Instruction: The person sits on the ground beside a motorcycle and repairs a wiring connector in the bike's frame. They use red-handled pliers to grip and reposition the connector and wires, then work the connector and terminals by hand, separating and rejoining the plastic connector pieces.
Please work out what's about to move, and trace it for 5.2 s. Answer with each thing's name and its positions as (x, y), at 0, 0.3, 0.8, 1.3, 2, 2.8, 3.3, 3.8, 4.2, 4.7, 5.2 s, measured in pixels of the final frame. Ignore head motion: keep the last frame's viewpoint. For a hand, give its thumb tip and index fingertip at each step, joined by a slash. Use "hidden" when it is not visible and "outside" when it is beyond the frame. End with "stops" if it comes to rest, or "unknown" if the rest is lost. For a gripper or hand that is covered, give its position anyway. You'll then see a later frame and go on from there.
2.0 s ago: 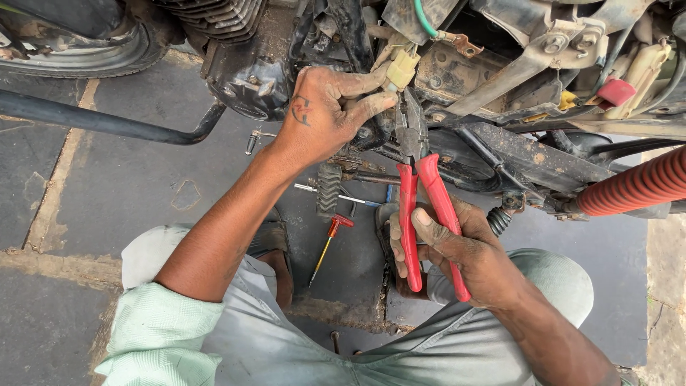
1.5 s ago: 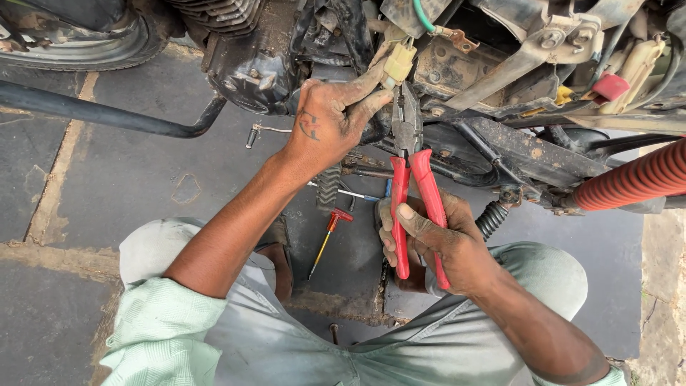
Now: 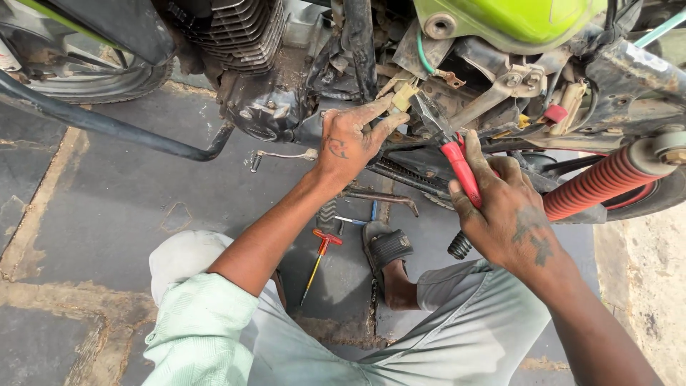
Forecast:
red-handled pliers: (454, 153) (457, 142) (459, 147) (450, 148) (456, 155) (445, 159) (414, 200) (420, 186) (418, 185) (413, 183) (410, 191)
left hand: (393, 123)/(400, 108) (393, 124)/(401, 108) (402, 123)/(393, 95) (392, 118)/(392, 91) (390, 126)/(390, 93) (395, 122)/(390, 96) (388, 115)/(393, 96) (392, 121)/(394, 102) (392, 120)/(393, 102) (392, 116)/(393, 96) (399, 128)/(390, 93)
right hand: (452, 190)/(474, 130) (456, 175)/(476, 118) (457, 212)/(481, 150) (447, 213)/(452, 155) (457, 218)/(456, 152) (426, 204)/(463, 141) (435, 216)/(403, 197) (441, 204)/(407, 197) (439, 202)/(406, 205) (415, 226)/(395, 195) (425, 208)/(390, 199)

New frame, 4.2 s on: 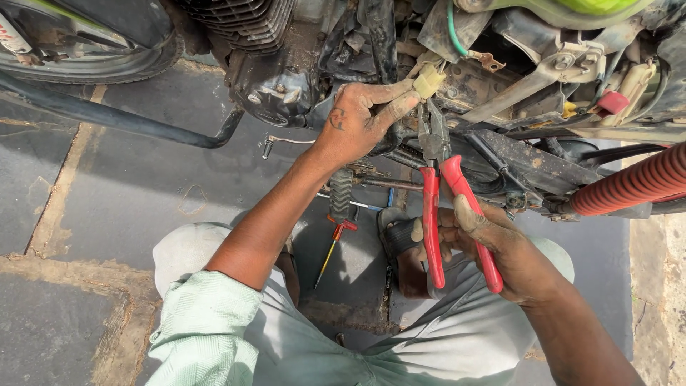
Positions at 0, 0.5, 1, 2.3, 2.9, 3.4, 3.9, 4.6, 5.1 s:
red-handled pliers: (441, 178) (436, 178) (432, 184) (479, 142) (480, 128) (477, 133) (481, 140) (480, 145) (484, 170)
yellow plastic wiring connector: (428, 81) (431, 75) (427, 74) (423, 77) (419, 82) (417, 87) (424, 85) (425, 85) (425, 100)
small white connector with wires: hidden hidden (413, 92) hidden hidden hidden hidden hidden (398, 132)
left hand: (414, 103)/(415, 82) (414, 98)/(416, 75) (422, 113)/(412, 72) (416, 111)/(417, 74) (414, 109)/(414, 80) (410, 106)/(413, 85) (412, 102)/(417, 80) (419, 103)/(417, 82) (357, 187)/(362, 177)
right hand: (465, 200)/(426, 199) (437, 228)/(415, 191) (448, 205)/(409, 192) (466, 186)/(494, 126) (466, 186)/(482, 152) (488, 210)/(513, 114) (492, 221)/(486, 138) (475, 227)/(496, 134) (482, 260)/(494, 151)

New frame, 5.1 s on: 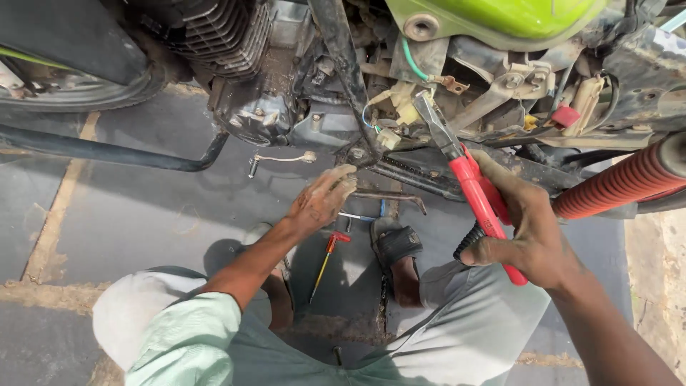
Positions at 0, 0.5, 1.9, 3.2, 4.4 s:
red-handled pliers: (466, 174) (442, 163) (406, 190) (467, 139) (533, 153)
yellow plastic wiring connector: (407, 108) (412, 96) (425, 82) (380, 78) (380, 78)
small white connector with wires: (388, 138) (395, 131) hidden hidden (393, 118)
left hand: (350, 194)/(355, 184) (378, 141)/(378, 120) (428, 108)/(426, 73) (431, 99)/(469, 64) (480, 172)/(491, 141)
right hand: (468, 261)/(475, 154) (448, 253)/(424, 173) (408, 210)/(396, 197) (475, 145)/(448, 136) (537, 162)/(539, 155)

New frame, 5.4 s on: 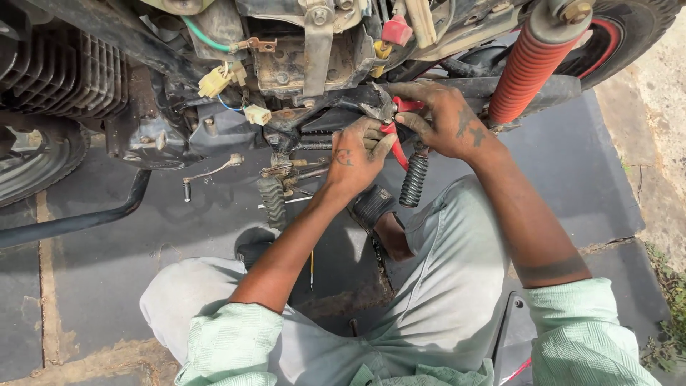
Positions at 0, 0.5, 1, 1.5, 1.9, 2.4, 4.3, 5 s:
red-handled pliers: (399, 116) (390, 115) (378, 111) stops
small white connector with wires: (257, 115) (257, 115) (235, 122) (251, 132) (253, 117) (239, 109) hidden (240, 87)
left hand: (392, 138)/(386, 130) (296, 135)/(291, 127) (180, 130)/(162, 107) (205, 113)/(188, 94) (220, 126)/(224, 106) (215, 114)/(215, 86) (345, 39)/(354, 34) (226, 95)/(231, 88)
right hand: (399, 120)/(389, 88) (376, 158)/(374, 129) (215, 158)/(198, 121) (249, 175)/(236, 167) (233, 137)/(238, 126) (223, 83)/(216, 84) (287, 27)/(294, 24) (216, 72)/(213, 76)

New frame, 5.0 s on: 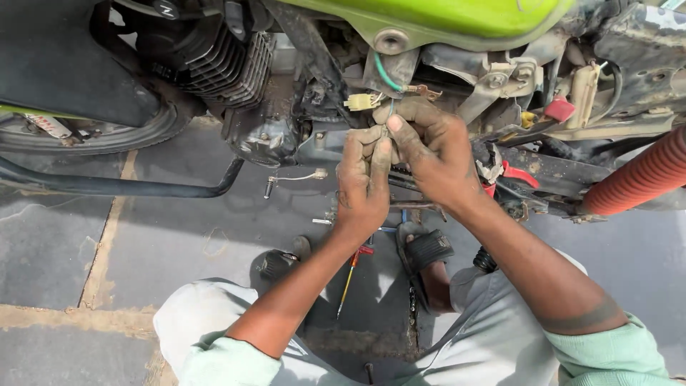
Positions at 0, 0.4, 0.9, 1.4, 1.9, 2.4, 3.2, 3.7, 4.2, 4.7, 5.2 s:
yellow plastic wiring connector: (361, 102) (361, 102) (361, 102) (361, 102) (361, 102) (361, 102) (410, 109) (386, 102) (371, 102) (374, 114) (354, 109)
small white connector with wires: (386, 133) (392, 135) (400, 136) (378, 149) (375, 149) (374, 150) hidden hidden hidden hidden (358, 138)
left hand: (386, 144)/(389, 138) (394, 138)/(394, 134) (412, 170)/(393, 136) (374, 160)/(375, 143) (361, 154)/(342, 113) (361, 157)/(341, 117) (399, 164)/(401, 124) (386, 130)/(365, 83) (383, 127)/(369, 73) (378, 126)/(372, 83) (330, 96)/(326, 73)
right hand: (389, 123)/(379, 122) (395, 115)/(382, 119) (419, 116)/(400, 116) (399, 143)/(411, 163) (369, 174)/(387, 173) (370, 169)/(380, 144) (427, 136)/(425, 97) (421, 141)/(448, 146) (393, 152)/(414, 131) (392, 148)/(423, 155) (388, 140)/(410, 79)

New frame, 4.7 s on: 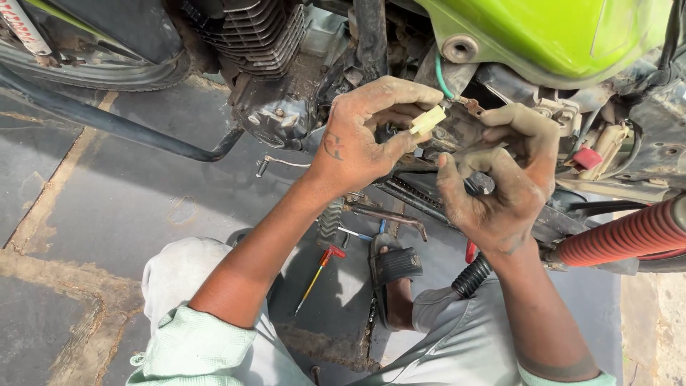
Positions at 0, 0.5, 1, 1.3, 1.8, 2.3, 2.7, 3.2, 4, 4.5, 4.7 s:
yellow plastic wiring connector: (428, 120) (407, 112) stops
small white connector with wires: hidden (403, 140) (403, 140) (398, 147) (409, 145) (411, 134) hidden hidden (298, 179) (374, 181) (378, 179)
left hand: (429, 133)/(435, 89) (393, 91)/(389, 68) (381, 88)/(379, 91) (388, 149)/(384, 131) (395, 164)/(399, 124) (367, 124)/(369, 106) (378, 123)/(373, 93) (367, 121)/(368, 104) (329, 173)/(327, 163) (365, 178)/(373, 163) (364, 178)/(375, 161)
right hand: (439, 157)/(467, 170) (429, 148)/(480, 95) (410, 163)/(427, 146) (400, 158)/(409, 140) (394, 187)/(407, 195) (400, 166)/(420, 141) (374, 169)/(420, 113) (375, 168)/(440, 117) (355, 183)/(359, 165) (375, 190)/(380, 166) (404, 197)/(412, 175)

